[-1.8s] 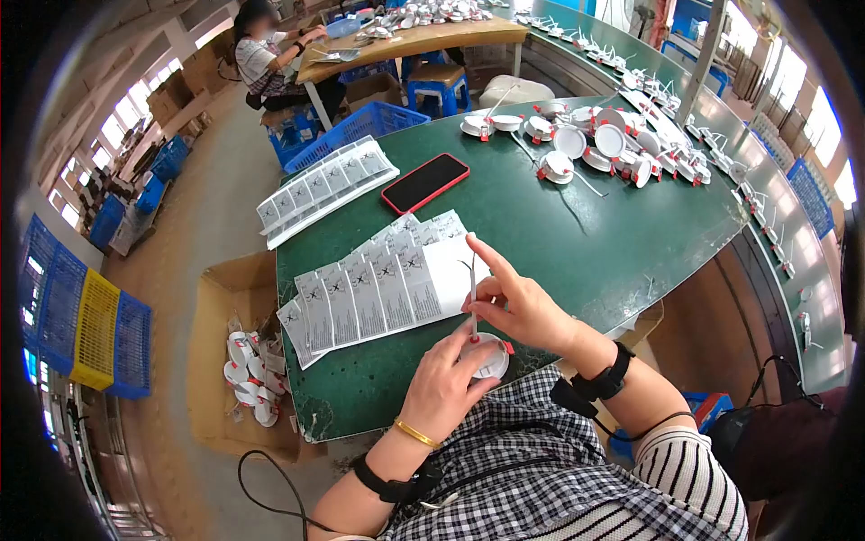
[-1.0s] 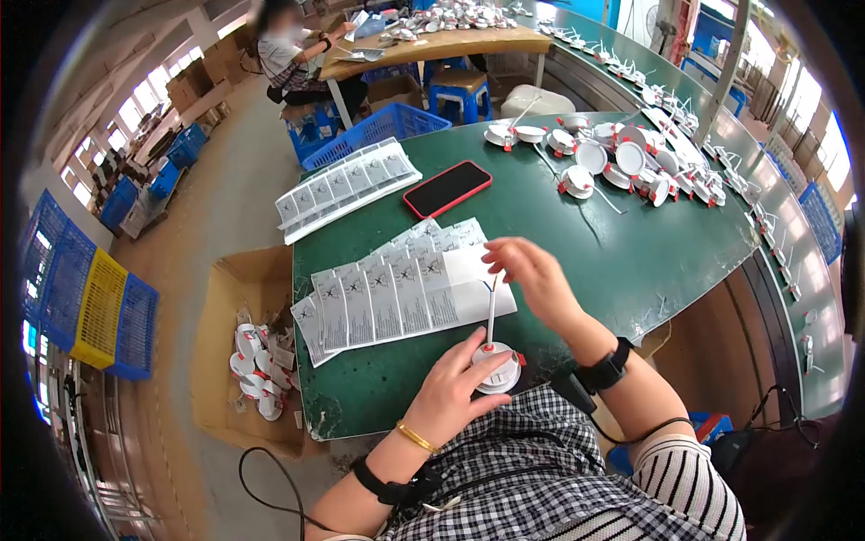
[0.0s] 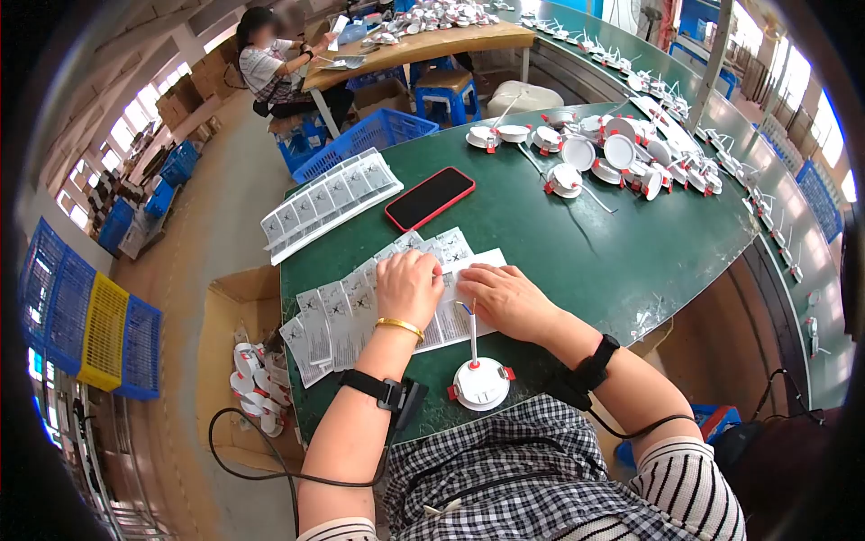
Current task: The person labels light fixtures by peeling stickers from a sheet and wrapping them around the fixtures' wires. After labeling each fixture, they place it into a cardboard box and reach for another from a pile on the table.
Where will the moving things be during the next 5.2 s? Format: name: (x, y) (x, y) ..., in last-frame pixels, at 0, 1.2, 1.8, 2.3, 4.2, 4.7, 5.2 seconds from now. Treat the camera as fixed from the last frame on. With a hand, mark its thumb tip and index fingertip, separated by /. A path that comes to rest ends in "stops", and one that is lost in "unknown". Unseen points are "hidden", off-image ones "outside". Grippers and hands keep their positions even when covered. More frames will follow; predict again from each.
white round light fixture with red clips: (481, 384) (481, 384) (486, 393) (479, 418) stops
gray printed sticker label: (450, 302) (497, 407) (479, 389) (464, 361) stops
left hand: (437, 277)/(434, 274) (443, 415)/(422, 370) (454, 403)/(449, 390) (444, 364)/(441, 363) (439, 357)/(434, 363) stops
right hand: (475, 307)/(464, 288) (516, 402)/(510, 389) (495, 361)/(482, 349) (470, 393)/(466, 388) stops

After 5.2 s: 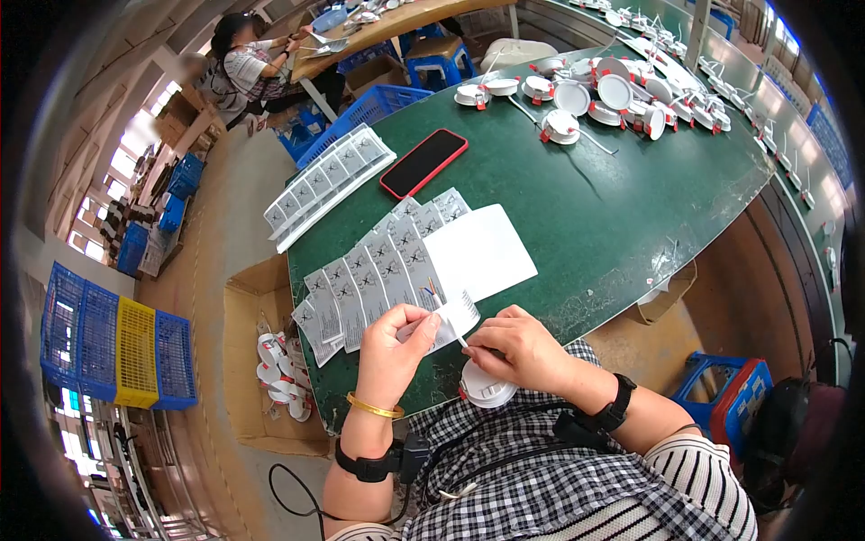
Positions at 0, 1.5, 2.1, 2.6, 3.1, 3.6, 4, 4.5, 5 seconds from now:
gray printed sticker label: (454, 318) (452, 321) (450, 321) (451, 321) (459, 319) (440, 330) (433, 323) (440, 324) (445, 322)
left hand: (438, 320)/(436, 324) (435, 319)/(434, 324) (434, 320)/(433, 324) (435, 319)/(433, 322) (439, 323)/(436, 327) (438, 322)/(435, 324) (427, 332)/(416, 309) (415, 330)/(420, 327) (421, 328)/(420, 326)

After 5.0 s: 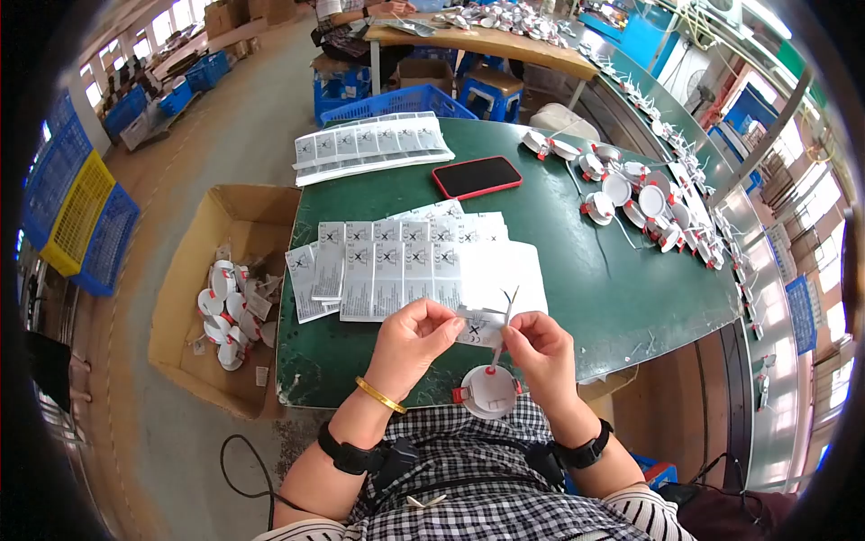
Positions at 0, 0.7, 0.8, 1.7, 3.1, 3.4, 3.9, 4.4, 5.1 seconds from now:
white round light fixture with red clips: (488, 392) (491, 394) (494, 395) (503, 391) (518, 407) (520, 407) (535, 417) (555, 413) (562, 411)
gray printed sticker label: (481, 329) (491, 334) (492, 335) (500, 339) (509, 347) (510, 345) (525, 359) (543, 365) (550, 359)
left hand: (459, 325)/(456, 323) (468, 330)/(465, 328) (470, 334)/(466, 329) (481, 334)/(472, 335) (492, 341)/(482, 345) (488, 334)/(475, 325) (528, 363)/(529, 357) (524, 339)/(520, 344) (505, 332)/(512, 358)
right hand: (506, 330)/(508, 332) (511, 337)/(513, 339) (514, 338)/(516, 340) (526, 344)/(527, 347) (536, 342)/(527, 348) (539, 342)/(530, 348) (553, 356)/(545, 358) (570, 358)/(563, 362) (577, 352)/(569, 357)

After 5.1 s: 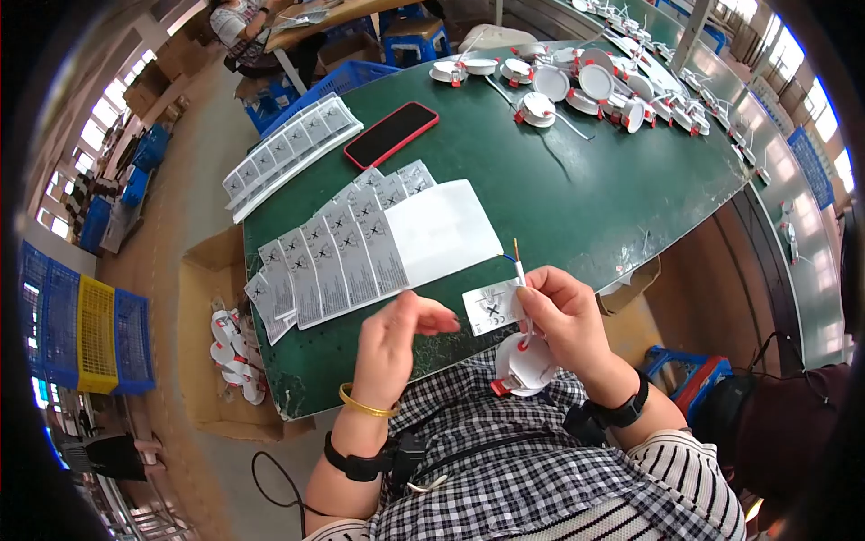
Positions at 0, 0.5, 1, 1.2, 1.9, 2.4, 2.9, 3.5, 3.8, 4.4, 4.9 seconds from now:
white round light fixture with red clips: (524, 364) (522, 366) (523, 367) (525, 375) (523, 364) (528, 360) (521, 364) (534, 248) (516, 285) (504, 378) (450, 354)
gray printed sticker label: (492, 307) (488, 311) (487, 316) (492, 325) (470, 327) (479, 309) (478, 306) (515, 368) (502, 382) (469, 326) (405, 300)
left hand: (419, 297)/(446, 319) (444, 327)/(461, 343) (437, 300)/(456, 315) (460, 309)/(457, 321) (464, 298)/(462, 295) (420, 286)/(448, 305) (441, 311)/(446, 337) (404, 316)/(420, 330) (503, 384)/(502, 344) (464, 328)/(461, 322) (398, 312)/(394, 302)
right hand: (522, 291)/(517, 297) (520, 295)/(513, 298) (517, 302)/(512, 303) (518, 307)/(513, 308) (499, 324)/(497, 330) (510, 309)/(509, 318) (510, 305)/(505, 314) (533, 348)/(533, 336) (524, 358)/(518, 342) (493, 341)/(489, 333) (452, 304)/(445, 297)

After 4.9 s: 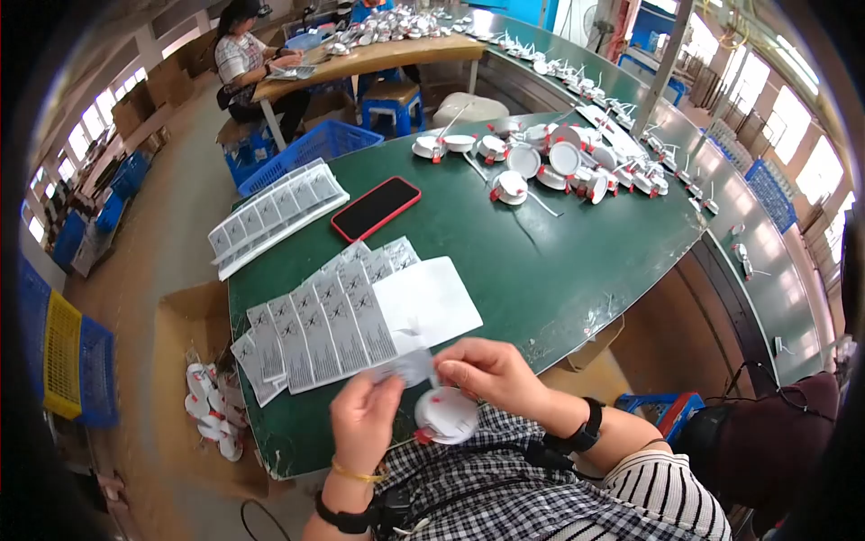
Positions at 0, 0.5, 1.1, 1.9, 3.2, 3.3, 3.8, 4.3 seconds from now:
white round light fixture with red clips: (446, 415) (185, 382) hidden hidden hidden hidden hidden hidden
white round light fixture with red clips: (510, 188) (510, 188) (469, 364) (456, 399) (446, 395) stops
gray printed sticker label: (403, 369) (160, 364) hidden hidden hidden hidden hidden hidden
gray printed sticker label: (372, 325) (372, 325) (372, 325) (372, 325) (409, 303) (396, 310) (419, 390) (476, 402)
white backing sheet with gray stickers: (376, 323) (376, 323) (376, 323) (376, 323) (415, 313) stops
left hand: (398, 380)/(392, 371) (159, 368)/(163, 364) (319, 394)/(310, 377) (469, 409)/(461, 378) (396, 296)/(394, 291) (364, 301)/(367, 300) (346, 404)/(349, 393) (436, 437)/(424, 403)
right hand: (446, 372)/(439, 366) (532, 204)/(543, 192) (477, 322)/(477, 291) (430, 361)/(423, 362) (441, 308)/(430, 288) (441, 309)/(430, 289) (511, 385)/(467, 338) (509, 392)/(498, 384)

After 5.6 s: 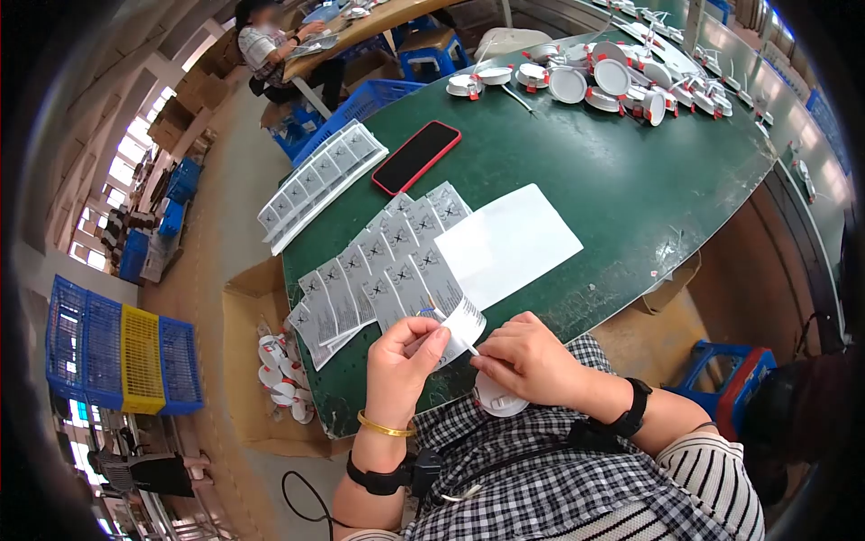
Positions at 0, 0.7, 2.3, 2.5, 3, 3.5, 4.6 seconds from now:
gray printed sticker label: (459, 329) (458, 327) (461, 326) (461, 327) (460, 328) (464, 326) (443, 340)
right hand: (482, 366)/(488, 363) (481, 366)/(488, 362) (481, 368)/(489, 364) (481, 368)/(488, 364) (481, 368)/(488, 364) (482, 369)/(489, 362) (476, 333)/(482, 328)

